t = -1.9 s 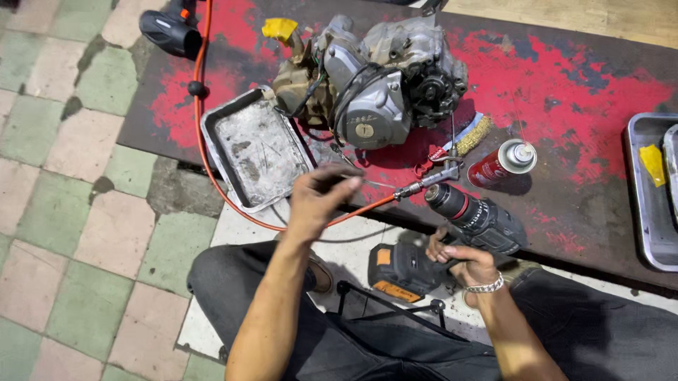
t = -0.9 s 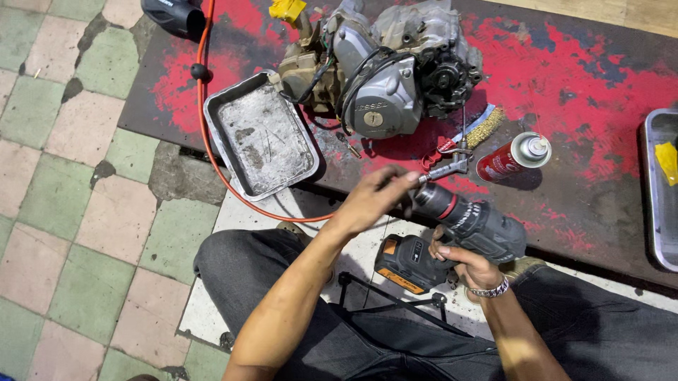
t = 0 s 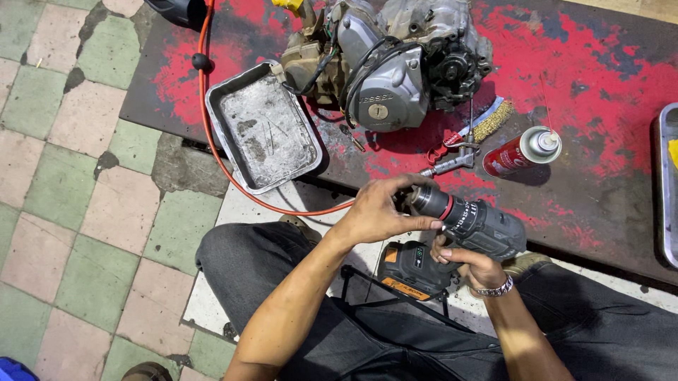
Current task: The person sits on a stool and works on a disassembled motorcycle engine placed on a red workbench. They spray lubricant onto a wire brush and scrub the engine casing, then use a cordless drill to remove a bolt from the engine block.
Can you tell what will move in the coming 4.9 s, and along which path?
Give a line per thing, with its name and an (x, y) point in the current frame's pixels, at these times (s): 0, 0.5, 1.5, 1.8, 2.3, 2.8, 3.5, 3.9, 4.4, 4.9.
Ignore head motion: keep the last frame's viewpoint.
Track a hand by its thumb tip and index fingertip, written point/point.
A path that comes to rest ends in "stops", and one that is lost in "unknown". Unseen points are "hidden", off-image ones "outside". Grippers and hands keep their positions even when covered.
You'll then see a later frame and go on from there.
grey cordless drill with red ring: (477, 228) (476, 227) (478, 228) (479, 227) (473, 226) (473, 227) (474, 226) (465, 230) (436, 246) (457, 206)
thin metal drill bit: hidden hidden hidden (406, 192) (393, 187) (391, 186) (395, 182) (385, 187) (383, 174) (423, 141)
left hand: (436, 229)/(429, 185) (436, 224)/(428, 187) (437, 226)/(432, 190) (416, 209)/(417, 173) (373, 160)/(383, 148) (374, 164)/(386, 152) (436, 206)/(426, 201) (416, 185)/(419, 200) (425, 197)/(422, 198) (456, 165)/(457, 174)
right hand: (443, 251)/(440, 245) (445, 249)/(438, 243) (445, 253)/(441, 248) (448, 253)/(441, 240) (440, 253)/(434, 238) (442, 253)/(433, 241) (441, 249)/(437, 239) (433, 249)/(437, 232) (405, 263)/(411, 246) (429, 229)/(436, 211)

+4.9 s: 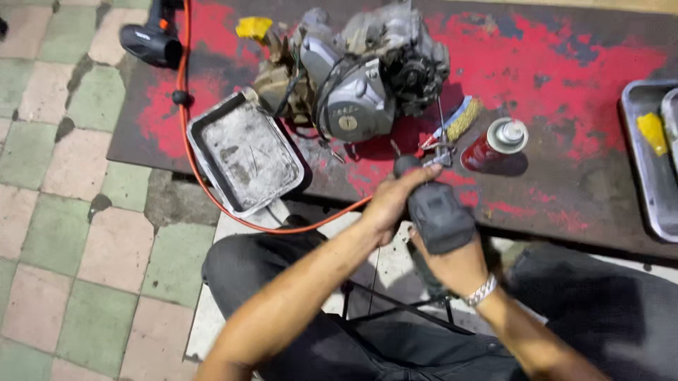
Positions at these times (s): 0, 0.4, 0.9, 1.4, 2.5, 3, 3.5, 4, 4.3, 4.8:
grey cordless drill with red ring: (435, 208) (445, 139) (437, 122) (432, 126) (434, 124) (434, 123) (439, 124) (445, 123) (434, 128) (427, 134)
thin metal drill bit: (395, 148) (403, 82) (396, 76) hidden hidden hidden hidden hidden hidden hidden
left hand: (428, 168)/(433, 177) (454, 137)/(442, 127) (442, 106)/(432, 111) (439, 106)/(432, 111) (427, 108)/(430, 113) (433, 112)/(425, 114) (435, 111)/(429, 116) (443, 114)/(428, 114) (425, 110)/(426, 112) (414, 117)/(427, 121)
right hand: (412, 233)/(417, 215) (437, 170)/(438, 163) (418, 155)/(426, 134) (413, 156)/(422, 140) (424, 150)/(425, 130) (419, 151)/(421, 133) (432, 149)/(426, 131) (429, 151)/(427, 128) (425, 156)/(422, 142) (414, 160)/(415, 152)

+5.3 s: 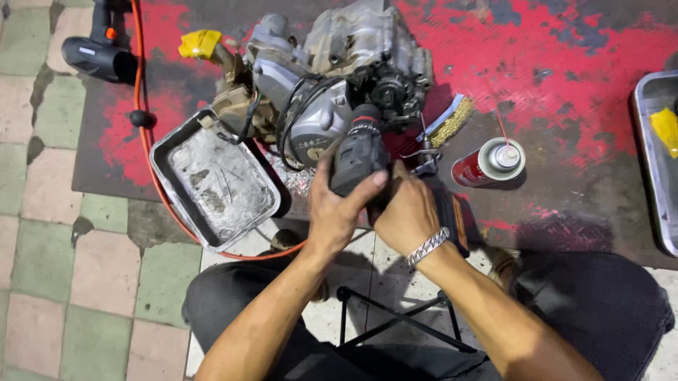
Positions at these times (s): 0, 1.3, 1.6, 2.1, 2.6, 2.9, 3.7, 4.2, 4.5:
grey cordless drill with red ring: (362, 161) (487, 152) (478, 150) (472, 152) (466, 153) (455, 142) (452, 141) (446, 150) (451, 151)
left hand: (378, 180)/(343, 143) (390, 220)/(413, 223) (388, 219)/(407, 221) (384, 222)/(406, 221) (376, 220)/(407, 222) (375, 213)/(405, 212) (358, 210)/(376, 211) stops
right hand: (368, 199)/(385, 175) (463, 170)/(458, 168) (453, 169)/(449, 165) (444, 173)/(441, 168) (430, 176)/(431, 169) (426, 164)/(425, 160) (430, 165)/(424, 159) (428, 171)/(421, 164) (438, 175)/(427, 167)

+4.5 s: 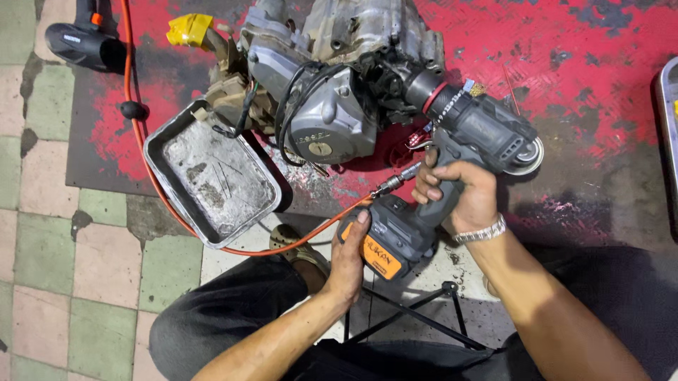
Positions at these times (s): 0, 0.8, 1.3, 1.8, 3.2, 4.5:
grey cordless drill with red ring: (461, 145) (455, 135) (456, 123) (459, 133) (440, 147) (430, 146)
left hand: (361, 214)/(374, 209) (359, 202)/(371, 203) (374, 214)/(366, 199) (370, 224)/(363, 210) (333, 196)/(352, 200) (319, 200)/(335, 194)
right hand: (446, 171)/(434, 163) (439, 154)/(429, 150) (445, 147)/(434, 144) (449, 158)/(437, 155) (416, 168)/(411, 159) (402, 164)/(399, 156)

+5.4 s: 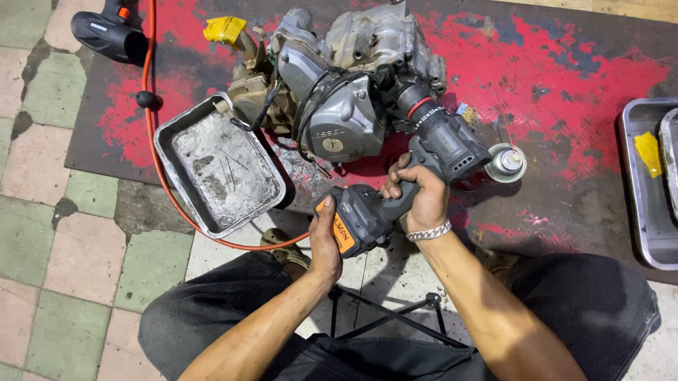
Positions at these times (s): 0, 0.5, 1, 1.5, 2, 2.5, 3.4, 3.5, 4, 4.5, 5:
grey cordless drill with red ring: (433, 153) (444, 156) (480, 136) (473, 128) (483, 142) (483, 159) (477, 151) (475, 159) (479, 159) (472, 169) (476, 167)
thin metal drill bit: hidden hidden (417, 85) (420, 90) (424, 95) (427, 100) (432, 101) (432, 102) (435, 102) hidden hidden
left hand: (325, 201)/(342, 199) (340, 203)/(362, 205) (387, 216)/(411, 215) (397, 216)/(429, 220) (398, 217)/(425, 219) (390, 219)/(410, 220) (387, 214)/(401, 212) (387, 218)/(403, 216) (388, 214)/(400, 215) (385, 224)/(400, 224) (386, 222)/(398, 223)
right hand: (407, 172)/(404, 165) (416, 170)/(414, 163) (449, 153)/(449, 151) (445, 146)/(445, 146) (454, 162)/(454, 157) (455, 178)/(453, 172) (451, 168)/(449, 164) (449, 176)/(447, 173) (456, 175)/(454, 171) (446, 184)/(444, 180) (446, 185)/(446, 178)

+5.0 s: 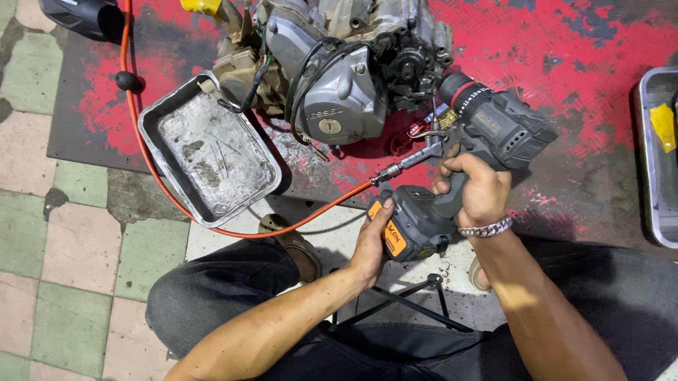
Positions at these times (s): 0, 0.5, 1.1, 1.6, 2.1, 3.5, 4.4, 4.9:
grey cordless drill with red ring: (484, 142) (474, 145) (462, 158) (446, 157) (449, 115) (441, 120) (460, 152) (453, 144)
left hand: (387, 203)/(400, 203) (386, 206)/(404, 206) (379, 220)/(405, 216) (371, 218)/(394, 217) (405, 214)/(431, 221) (406, 205)/(400, 200) (386, 198)/(393, 204) (386, 201)/(395, 205)
right hand: (452, 162)/(452, 155) (446, 164)/(444, 160) (435, 177)/(433, 173) (420, 173)/(420, 169) (428, 139)/(428, 147) (429, 141)/(426, 148) (437, 168)/(436, 162) (433, 162)/(432, 159)

